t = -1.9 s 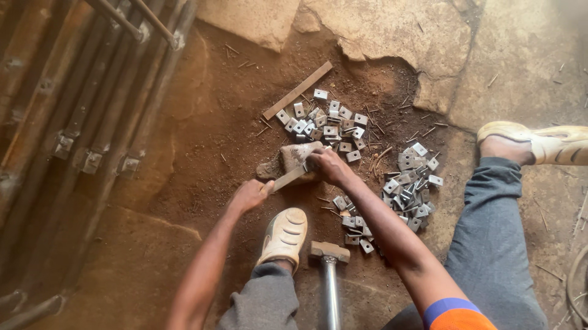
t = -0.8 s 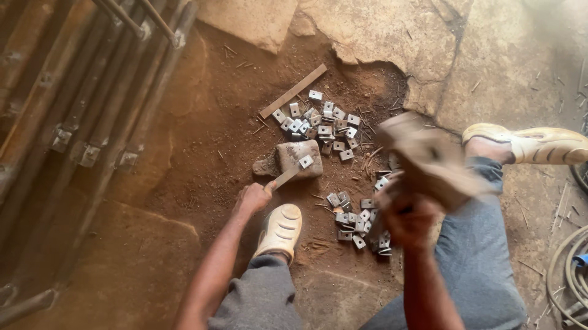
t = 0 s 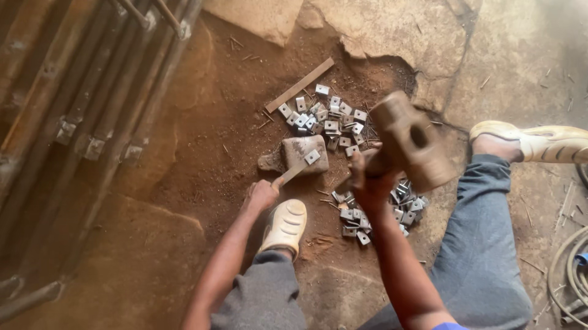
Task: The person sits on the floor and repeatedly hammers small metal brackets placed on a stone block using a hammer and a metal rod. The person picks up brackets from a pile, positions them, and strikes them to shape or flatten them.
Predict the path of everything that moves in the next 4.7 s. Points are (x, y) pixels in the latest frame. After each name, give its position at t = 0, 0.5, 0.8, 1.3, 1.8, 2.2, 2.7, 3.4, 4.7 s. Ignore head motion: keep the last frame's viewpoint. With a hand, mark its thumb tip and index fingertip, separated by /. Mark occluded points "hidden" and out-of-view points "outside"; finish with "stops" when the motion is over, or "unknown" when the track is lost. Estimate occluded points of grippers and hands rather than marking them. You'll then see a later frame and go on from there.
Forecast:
sledgehammer with steel handle: (404, 147) (379, 131) (335, 159) (328, 159) (326, 164) (340, 250) (341, 268) stops
flat metal bar: (292, 172) (293, 171) (294, 172) (293, 172) (293, 173) (302, 158) (301, 151) (289, 157) (300, 193)
small metal bracket with hole: (312, 157) (312, 157) hidden hidden hidden (323, 140) (331, 130) hidden hidden
small metal bracket with hole: hidden hidden hidden hidden hidden hidden hidden (362, 196) (306, 230)
left hand: (281, 179)/(270, 190) (281, 178)/(271, 190) (281, 178)/(272, 189) (282, 178)/(271, 189) (283, 178)/(273, 188) (286, 178)/(283, 178) (277, 171)/(277, 168) (272, 179)/(270, 176) (296, 229)/(293, 217)
right hand: (357, 162)/(370, 157) (351, 160)/(362, 153) (337, 183)/(342, 168) (335, 176)/(337, 164) (330, 183)/(337, 168) (335, 275)/(339, 258) (343, 234)/(351, 224) (355, 196)/(365, 193) (305, 242)/(303, 224)

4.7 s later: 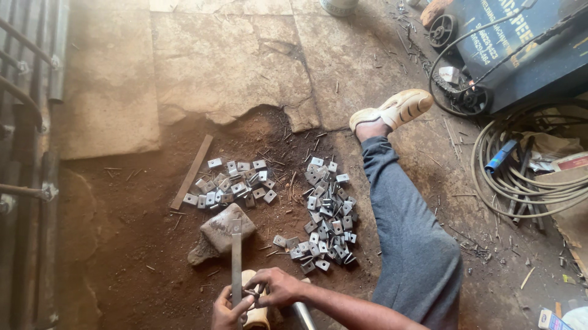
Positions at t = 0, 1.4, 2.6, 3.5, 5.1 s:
flat metal bar: (236, 261) (242, 262) (222, 265) (221, 272) hidden
small metal bracket with hole: (254, 293) (257, 298) (278, 257) (279, 252) (290, 255)
left hand: (250, 297)/(244, 287) (254, 302)/(246, 287) (216, 293)/(217, 300) (211, 298)/(209, 303) unknown
right hand: (257, 306)/(248, 289) (260, 308)/(255, 295) (276, 271)/(274, 257) (279, 266)/(275, 250) (288, 269)/(287, 252)

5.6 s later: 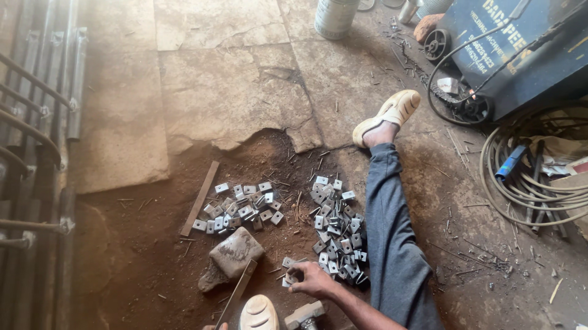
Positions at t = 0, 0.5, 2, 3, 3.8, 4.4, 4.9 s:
sledgehammer with steel handle: (305, 317) (305, 317) (305, 317) outside (231, 246) (239, 224) (240, 210)
flat metal bar: hidden (237, 293) (231, 274) (231, 271) (228, 271) stops
small metal bracket with hole: (294, 275) (296, 275) (239, 248) (228, 249) stops
right hand: (292, 291)/(291, 275) (298, 285)/(291, 279) (248, 243)/(242, 248) outside (254, 249)/(252, 242) (255, 246)/(254, 231) (241, 235)/(244, 222)

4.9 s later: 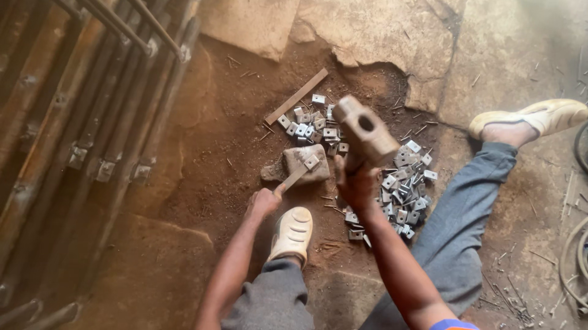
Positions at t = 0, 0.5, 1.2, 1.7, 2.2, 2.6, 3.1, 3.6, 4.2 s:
sledgehammer with steel handle: (364, 139) (353, 139) (330, 163) (342, 165) (340, 260) (340, 277) (337, 273) stops
flat metal bar: (293, 178) (292, 180) (292, 180) (290, 181) (295, 177) (296, 170) (278, 188) (293, 197) (292, 194)
small metal bracket with hole: hidden hidden hidden hidden (343, 207) (343, 207) (342, 204) (349, 201) (318, 176)
left hand: (283, 187)/(270, 198) (281, 186)/(268, 198) (281, 186)/(269, 199) (281, 189)/(267, 201) (285, 194)/(280, 199) (279, 192)/(275, 187) (265, 212)/(261, 212) (272, 211)/(266, 221) (273, 202)/(265, 221)
right hand: (338, 161)/(348, 152) (341, 171)/(352, 157) (333, 188)/(336, 180) (333, 183)/(338, 170) (335, 283)/(341, 269) (341, 277)/(350, 255) (338, 212)/(349, 205) (345, 200)/(346, 194) (316, 178)/(312, 173)

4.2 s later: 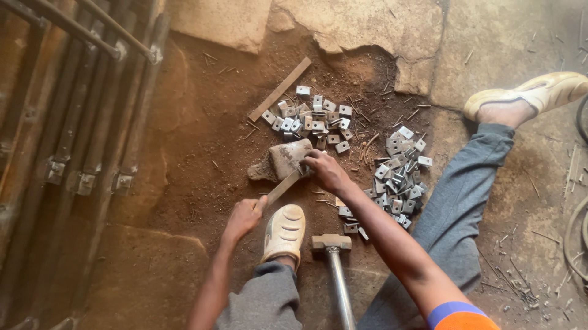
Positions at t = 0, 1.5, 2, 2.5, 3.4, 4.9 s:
sledgehammer with steel handle: (334, 260) (507, 171) (345, 124) (326, 153) (372, 130) (347, 207)
flat metal bar: (283, 186) (284, 178) (288, 177) (285, 177) (290, 172) (290, 173)
left hand: (264, 196)/(258, 215) (273, 185)/(262, 198) (276, 182)/(267, 195) (275, 180)/(265, 194) (277, 181)/(265, 194) (280, 184)/(270, 194)
right hand: (306, 169)/(301, 164) (379, 168)/(398, 157) (337, 162)/(346, 150) (328, 174)/(335, 158) (340, 165)/(356, 152) (343, 239)/(349, 217)

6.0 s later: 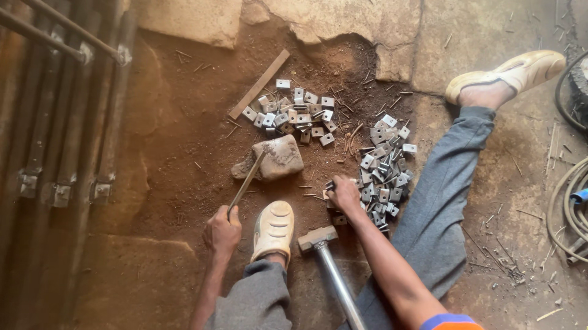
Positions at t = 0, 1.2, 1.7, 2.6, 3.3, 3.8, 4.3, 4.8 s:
sledgehammer with steel handle: (325, 257) (325, 257) (325, 257) (327, 244) (301, 154) (380, 129) (331, 116) (318, 134)
flat metal bar: (247, 182) (256, 178) (261, 172) (266, 176) stops
small metal bracket with hole: (330, 188) (284, 152) (275, 157) stops
left hand: (235, 209)/(233, 215) (239, 192)/(239, 211) (245, 181)/(236, 201) (253, 182)/(244, 196) stops
right hand: (329, 190)/(335, 185) (285, 153)/(281, 148) (281, 157)/(276, 155) (321, 259)/(323, 254) (303, 168)/(310, 157) (323, 143)/(333, 136) (316, 155)/(325, 146) (309, 163)/(320, 152)

